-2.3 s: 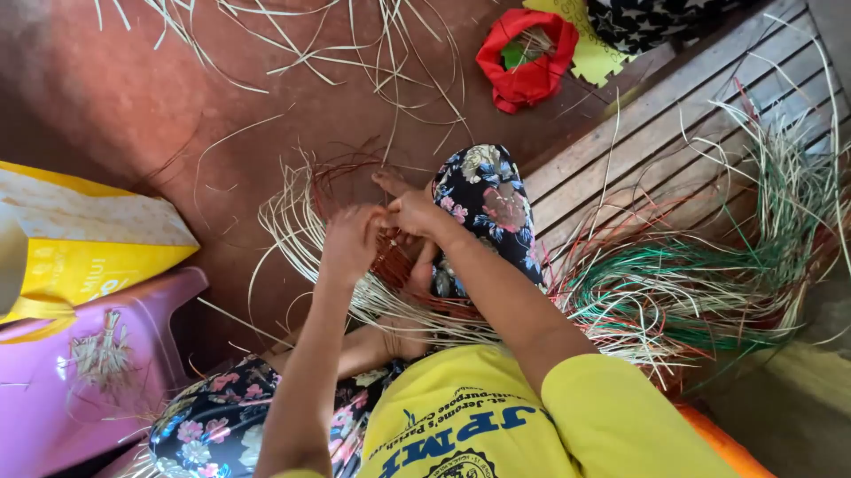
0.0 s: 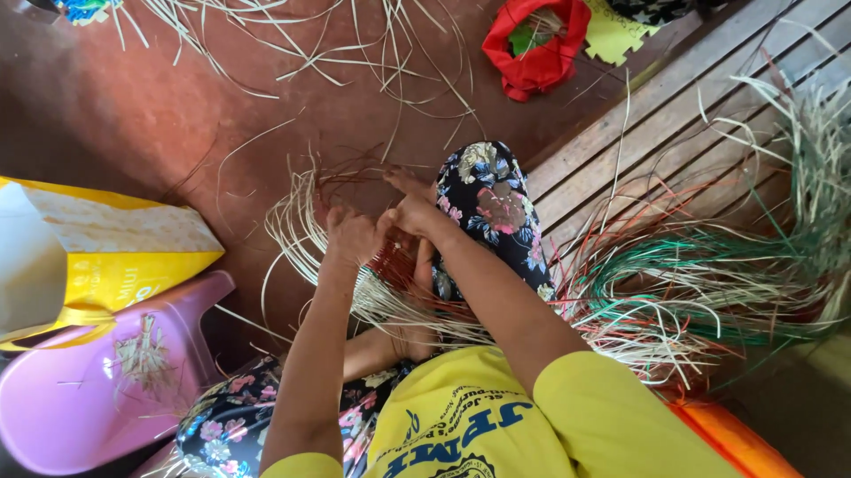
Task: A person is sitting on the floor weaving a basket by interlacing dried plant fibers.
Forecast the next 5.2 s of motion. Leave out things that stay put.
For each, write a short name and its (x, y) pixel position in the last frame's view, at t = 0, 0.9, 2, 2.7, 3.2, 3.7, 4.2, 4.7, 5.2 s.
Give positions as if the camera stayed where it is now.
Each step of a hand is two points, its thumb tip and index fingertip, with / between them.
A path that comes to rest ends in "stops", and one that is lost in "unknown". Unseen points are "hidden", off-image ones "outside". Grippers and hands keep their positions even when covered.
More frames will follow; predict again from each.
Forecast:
cream and red fiber weaving: (378, 276) (382, 282) (380, 277) (383, 274) (384, 272) (383, 274) (386, 275) (387, 273) (404, 268)
left hand: (391, 213)/(372, 232) (408, 211)/(422, 183) (401, 219)/(402, 209) (375, 208)/(360, 228) (394, 221)/(378, 230) (392, 208)/(378, 222) (375, 214)/(363, 221) (194, 288)/(195, 286) (385, 225)/(374, 224)
right hand: (390, 222)/(395, 230) (378, 221)/(378, 212) (385, 204)/(379, 180) (383, 232)/(387, 225) (392, 233)/(386, 229) (387, 218)/(394, 213) (392, 219)/(383, 201) (394, 230)/(395, 228) (401, 231)/(404, 226)

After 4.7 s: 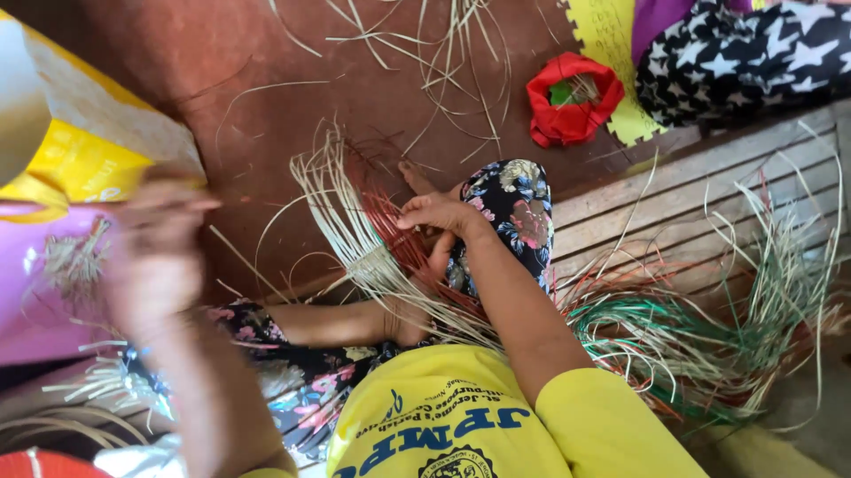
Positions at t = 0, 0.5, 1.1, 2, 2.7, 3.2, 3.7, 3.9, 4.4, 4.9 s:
cream and red fiber weaving: (383, 262) (397, 264) (386, 257) (392, 255) (389, 250) (382, 253) (393, 261) (394, 263) (393, 251) (393, 242)
left hand: (219, 203)/(218, 202) (396, 217)/(384, 212) (343, 276)/(344, 272) (350, 271)/(356, 267) (188, 285)/(188, 277) (156, 413)/(150, 417) (212, 296)/(200, 268) (353, 270)/(351, 259) (365, 245)/(363, 234) (375, 264)/(370, 253)
right hand: (405, 224)/(405, 223) (406, 228)/(408, 225) (404, 230)/(399, 207) (414, 218)/(412, 214) (415, 212)/(417, 212) (410, 217)/(410, 214) (439, 237)/(428, 209) (431, 264)/(409, 225) (267, 132)/(291, 103) (419, 237)/(415, 223)

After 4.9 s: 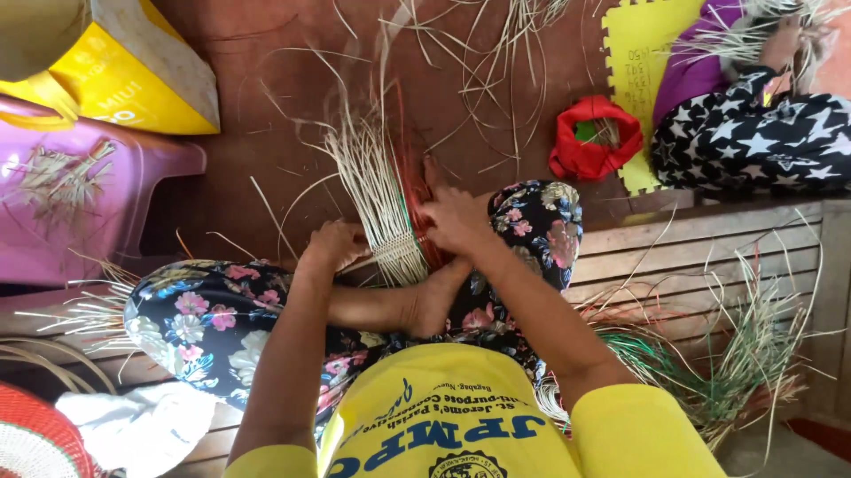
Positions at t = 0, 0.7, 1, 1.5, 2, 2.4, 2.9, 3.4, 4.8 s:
cream and red fiber weaving: (398, 231) (379, 204) (379, 207) (374, 204) (382, 202) stops
left hand: (372, 249)/(367, 237) (371, 252)/(356, 245) (362, 247)/(350, 235) (365, 250)/(348, 225) (354, 247)/(345, 232) (357, 248)/(345, 234) (352, 246)/(346, 235) (350, 245)/(344, 238) (359, 250)/(354, 239)
right hand: (430, 232)/(427, 218) (359, 229)/(375, 224) (367, 244)/(380, 239) (370, 240)/(384, 234) (368, 240)/(382, 233) (373, 230)/(389, 227) (374, 248)/(389, 240) (373, 240)/(390, 234) (380, 231)/(395, 229)

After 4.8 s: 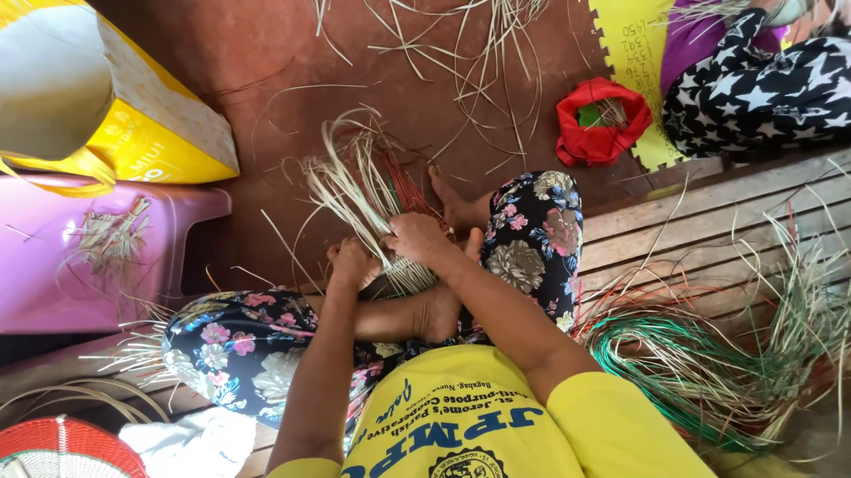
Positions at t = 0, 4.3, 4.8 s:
cream and red fiber weaving: (386, 215) (362, 226) (362, 226)
left hand: (371, 263)/(367, 252) (519, 365)/(480, 228) unknown
right hand: (384, 242)/(399, 238) (724, 322)/(722, 295) unknown

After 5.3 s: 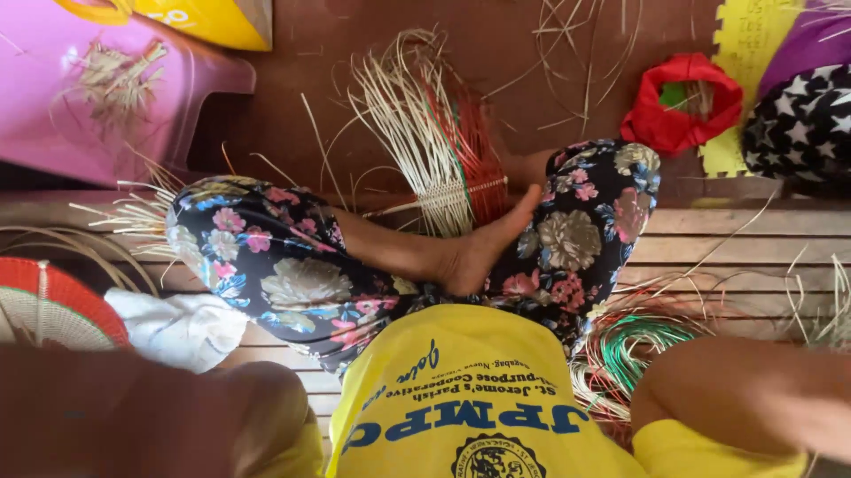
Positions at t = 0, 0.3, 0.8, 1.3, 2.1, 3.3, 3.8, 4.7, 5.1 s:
cream and red fiber weaving: (447, 166) (447, 166) (445, 162) (450, 164) (456, 166) (459, 168) stops
right hand: (759, 247)/(765, 201) (492, 192)/(492, 162) (445, 196)/(450, 192) (431, 202)/(442, 199) (424, 212)/(442, 203) (424, 198)/(443, 196) (427, 193)/(447, 194) (419, 210)/(440, 203) (421, 189)/(440, 186)

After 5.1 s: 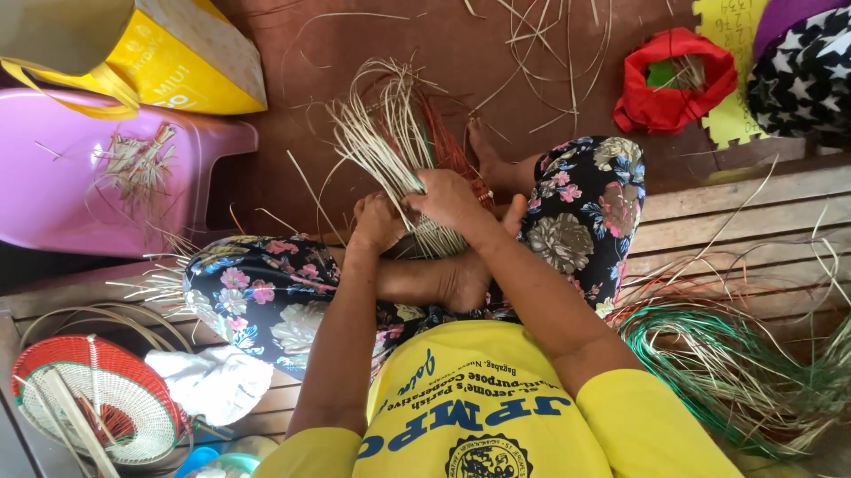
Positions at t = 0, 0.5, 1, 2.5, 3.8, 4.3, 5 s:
left hand: (406, 218)/(400, 210) (400, 220)/(398, 210) (390, 217)/(386, 219) (389, 210)/(387, 216) (407, 219)/(404, 213) (397, 208)/(393, 216) (401, 206)/(399, 215)
right hand: (404, 203)/(424, 196) (416, 217)/(431, 209) (413, 221)/(431, 210) (411, 207)/(435, 202) (418, 195)/(442, 194) (427, 211)/(447, 202) (430, 209)/(449, 199)

